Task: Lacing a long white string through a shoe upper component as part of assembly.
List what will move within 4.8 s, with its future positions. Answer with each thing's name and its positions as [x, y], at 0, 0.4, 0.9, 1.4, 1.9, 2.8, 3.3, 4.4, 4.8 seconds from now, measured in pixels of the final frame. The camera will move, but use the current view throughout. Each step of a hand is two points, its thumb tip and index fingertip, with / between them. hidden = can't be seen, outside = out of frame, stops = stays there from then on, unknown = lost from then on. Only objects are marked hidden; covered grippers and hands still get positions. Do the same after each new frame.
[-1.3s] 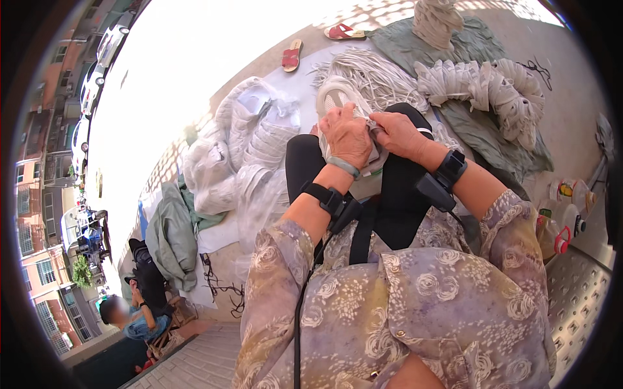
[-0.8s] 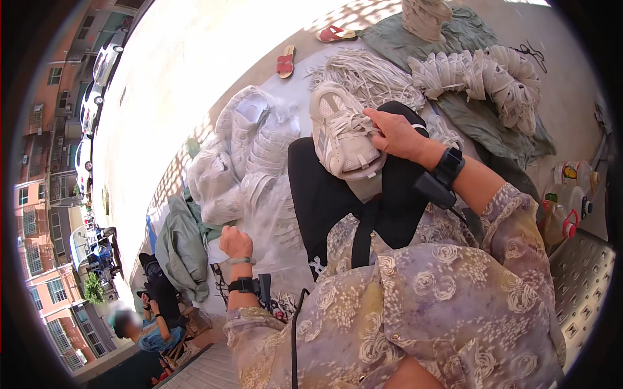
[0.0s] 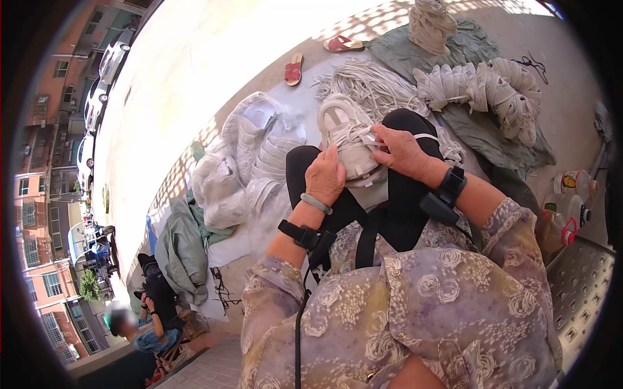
long white shoelace: [354, 136] [366, 137] [359, 140] [344, 151] [351, 141] [350, 163] [334, 160] [381, 130] [370, 138]
left hand: [342, 164]/[337, 145] [353, 146]/[352, 130] [342, 177]/[344, 174] [269, 244]/[268, 243] [335, 167]/[330, 165] [332, 198]/[331, 200] [296, 175]/[302, 169] [344, 158]/[340, 152] [350, 163]/[346, 153]
right hand: [376, 155]/[374, 129] [379, 158]/[376, 133] [381, 158]/[378, 134] [379, 159]/[376, 131] [376, 151]/[371, 128] [353, 147]/[349, 137] [347, 146]/[345, 145] [536, 12]/[527, 3] [387, 135]/[387, 136]

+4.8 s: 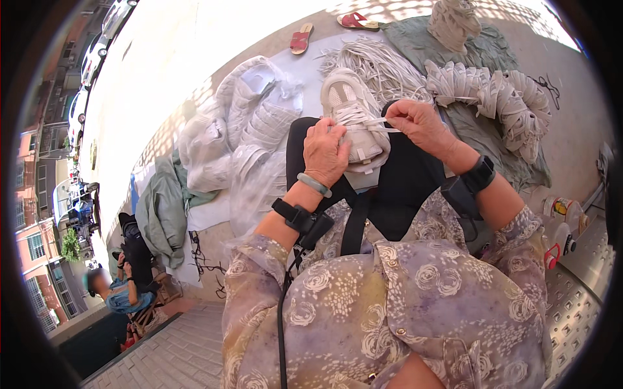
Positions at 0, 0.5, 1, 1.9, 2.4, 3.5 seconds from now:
long white shoelace: [373, 121] [354, 114] [351, 116] [352, 116] [352, 116] [359, 117]
left hand: [347, 144]/[344, 132] [350, 139]/[347, 130] [344, 139]/[345, 131] [343, 138]/[345, 129] [347, 136]/[347, 128] [341, 130]/[337, 126]
right hand: [392, 121]/[392, 122] [371, 132]/[369, 125] [367, 128]/[361, 120] [362, 130]/[361, 125] [362, 129]/[362, 128] [378, 122]/[386, 120]

